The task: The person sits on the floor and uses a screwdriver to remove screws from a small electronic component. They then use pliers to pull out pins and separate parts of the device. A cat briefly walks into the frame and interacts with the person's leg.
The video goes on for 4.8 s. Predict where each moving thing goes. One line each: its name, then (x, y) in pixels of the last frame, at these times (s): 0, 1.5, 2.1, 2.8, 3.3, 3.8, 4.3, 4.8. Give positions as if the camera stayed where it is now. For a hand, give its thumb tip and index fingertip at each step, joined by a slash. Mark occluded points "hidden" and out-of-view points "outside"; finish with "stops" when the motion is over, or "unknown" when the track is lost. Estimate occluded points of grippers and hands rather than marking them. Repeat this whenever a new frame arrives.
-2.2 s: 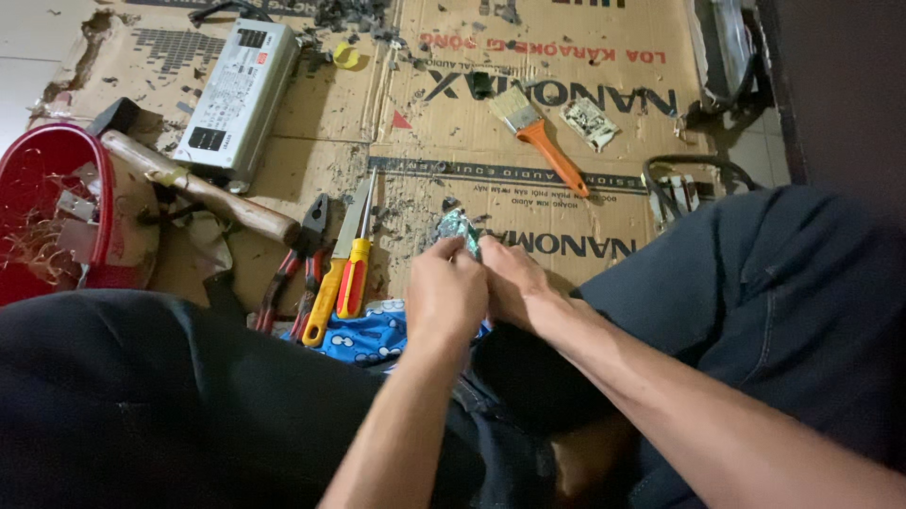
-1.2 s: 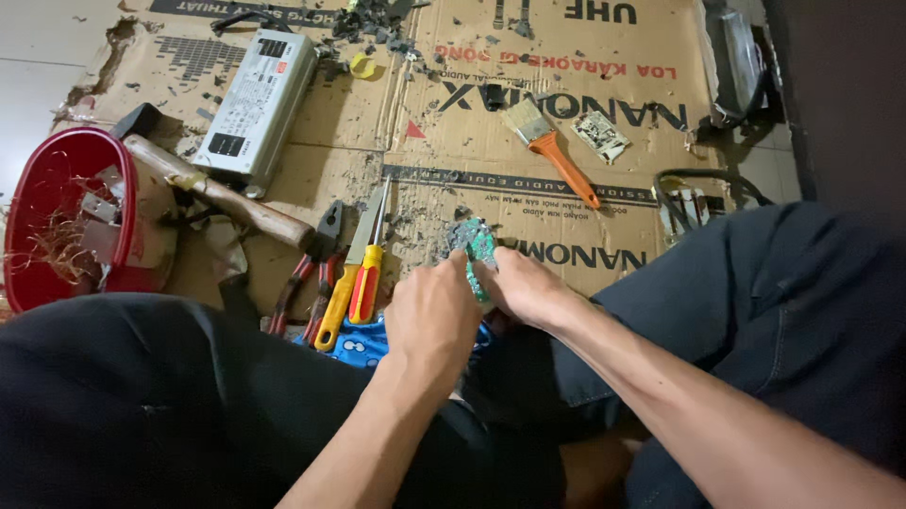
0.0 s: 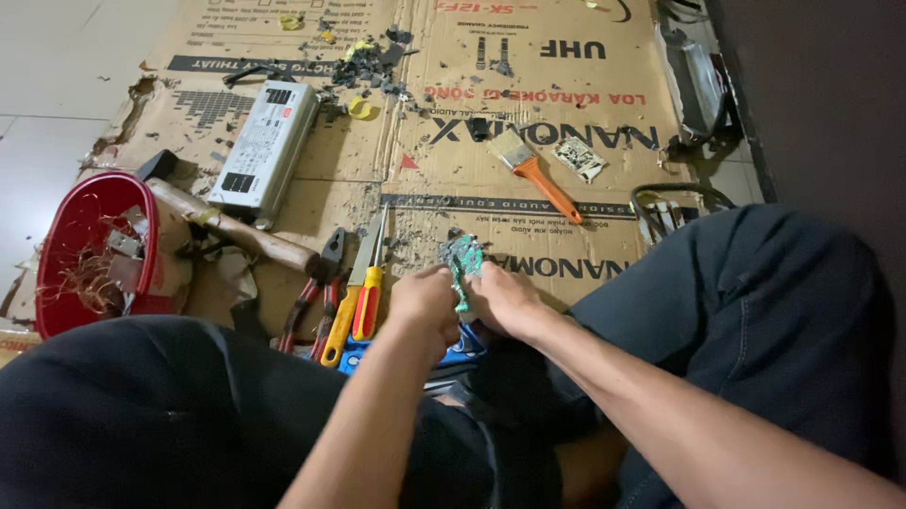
green circuit board: (463, 263) (470, 260) (473, 262) (474, 263) (476, 262) (478, 262) (481, 250) (472, 258)
left hand: (438, 271)/(440, 266) (442, 270)/(450, 276) (453, 281)/(469, 277) (445, 272)/(460, 271) (447, 268)/(459, 273) (455, 266)/(462, 257) (450, 269)/(461, 263) (446, 296)/(453, 277)
right hand: (464, 278)/(477, 295) (484, 282)/(489, 297) (474, 272)/(486, 290) (483, 272)/(489, 288) (477, 276)/(490, 295) (479, 274)/(490, 290) (466, 264)/(504, 243) (451, 282)/(475, 252)

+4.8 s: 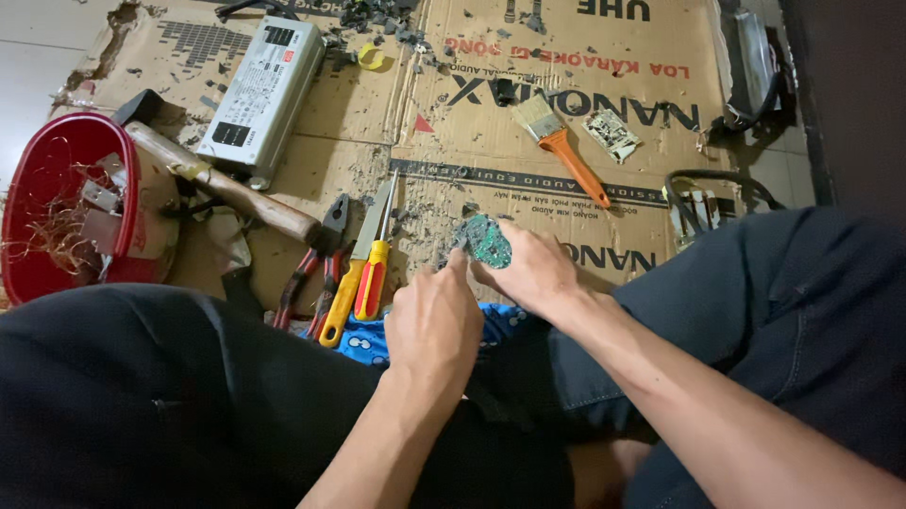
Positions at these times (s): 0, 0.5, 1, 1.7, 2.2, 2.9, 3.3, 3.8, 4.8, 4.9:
green circuit board: (486, 242) (484, 242) (507, 256) (495, 254) (480, 246) (501, 259) (498, 260) (497, 260) (485, 268) (485, 263)
thin metal screwdriver: hidden (459, 253) (474, 263) hidden hidden hidden hidden hidden (418, 235) (441, 243)
left hand: (457, 285)/(464, 263) (450, 278)/(463, 261) (465, 291)/(478, 278) (477, 287)/(478, 287) (470, 272)/(474, 265) (481, 277)/(483, 265) (480, 281)/(488, 267) (465, 271)/(475, 263) (451, 264)/(429, 254) (468, 259)/(448, 258)
right hand: (462, 268)/(489, 235) (477, 269)/(498, 254) (492, 283)/(521, 249) (487, 286)/(510, 245) (502, 253)/(504, 236) (498, 293)/(524, 251) (498, 290)/(527, 245) (493, 289)/(526, 255) (502, 301)/(501, 262) (503, 298)/(504, 261)

